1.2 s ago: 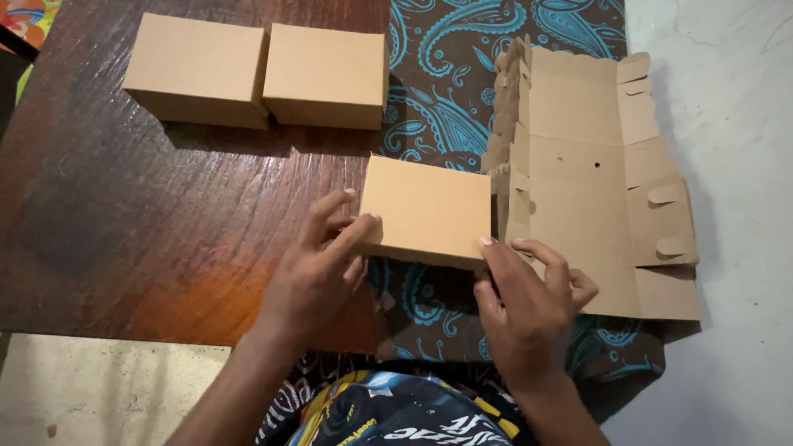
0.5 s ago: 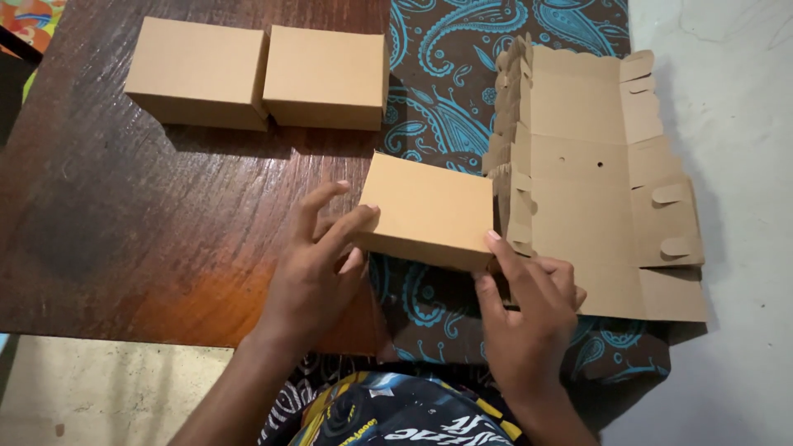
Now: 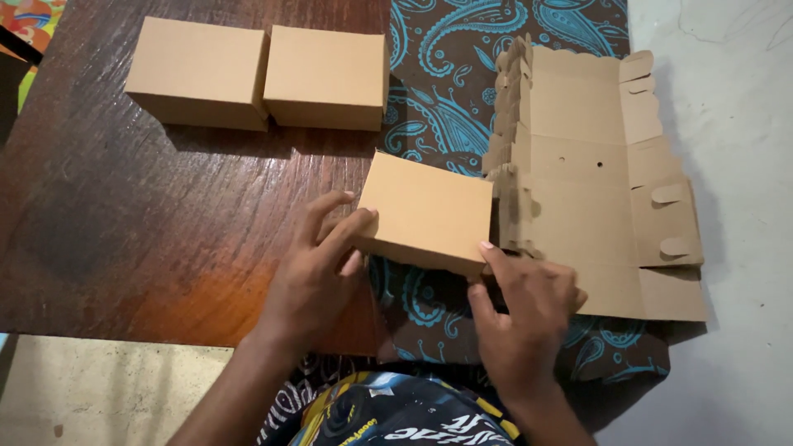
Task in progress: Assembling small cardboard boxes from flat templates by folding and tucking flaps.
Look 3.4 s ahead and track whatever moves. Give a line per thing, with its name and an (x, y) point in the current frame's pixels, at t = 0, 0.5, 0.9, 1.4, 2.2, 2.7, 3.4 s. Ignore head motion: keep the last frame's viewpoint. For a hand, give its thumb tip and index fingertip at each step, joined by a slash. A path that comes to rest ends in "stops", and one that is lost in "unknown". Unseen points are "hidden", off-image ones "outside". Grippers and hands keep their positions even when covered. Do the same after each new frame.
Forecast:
left hand: (355, 254)/(371, 222) (357, 252)/(371, 220) (355, 255)/(369, 221) (356, 250)/(365, 217) (357, 249)/(367, 219) (362, 250)/(367, 222) (373, 269)/(361, 217)
right hand: (483, 275)/(486, 248) (482, 271)/(490, 249) (473, 279)/(486, 258) (474, 286)/(469, 257) (475, 286)/(465, 263) (474, 284)/(470, 276) (457, 296)/(464, 279)

